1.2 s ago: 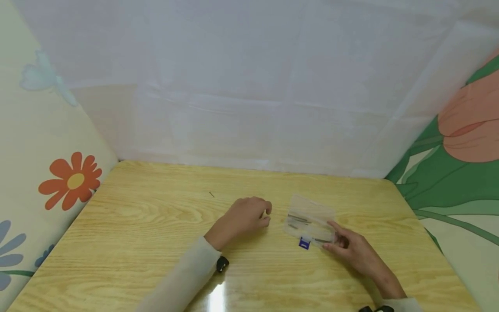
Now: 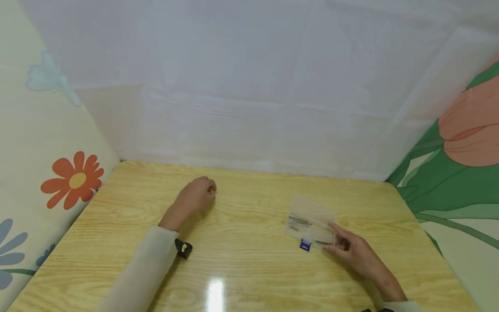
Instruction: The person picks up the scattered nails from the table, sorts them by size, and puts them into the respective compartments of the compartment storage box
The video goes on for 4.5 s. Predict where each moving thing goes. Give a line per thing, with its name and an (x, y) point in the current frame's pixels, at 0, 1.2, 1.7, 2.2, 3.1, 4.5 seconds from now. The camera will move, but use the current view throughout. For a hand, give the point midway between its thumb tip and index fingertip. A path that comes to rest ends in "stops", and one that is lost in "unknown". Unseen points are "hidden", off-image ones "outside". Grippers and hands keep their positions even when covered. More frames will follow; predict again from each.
small metal nail: hidden (212, 196) (212, 199) (212, 199) (212, 200) (238, 206)
left hand: (207, 193) (200, 196) (197, 202) (197, 204) (199, 203) (231, 207)

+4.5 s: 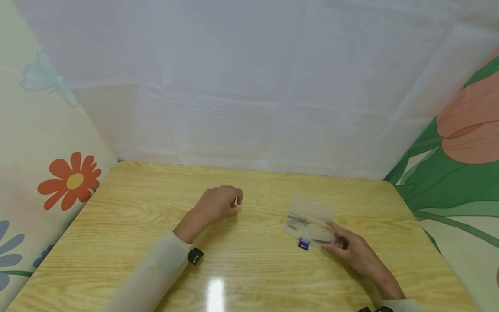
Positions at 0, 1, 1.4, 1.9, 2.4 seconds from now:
small metal nail: (237, 205) (273, 218) hidden hidden hidden
left hand: (229, 207) (262, 218) (277, 221) (283, 224) (284, 224)

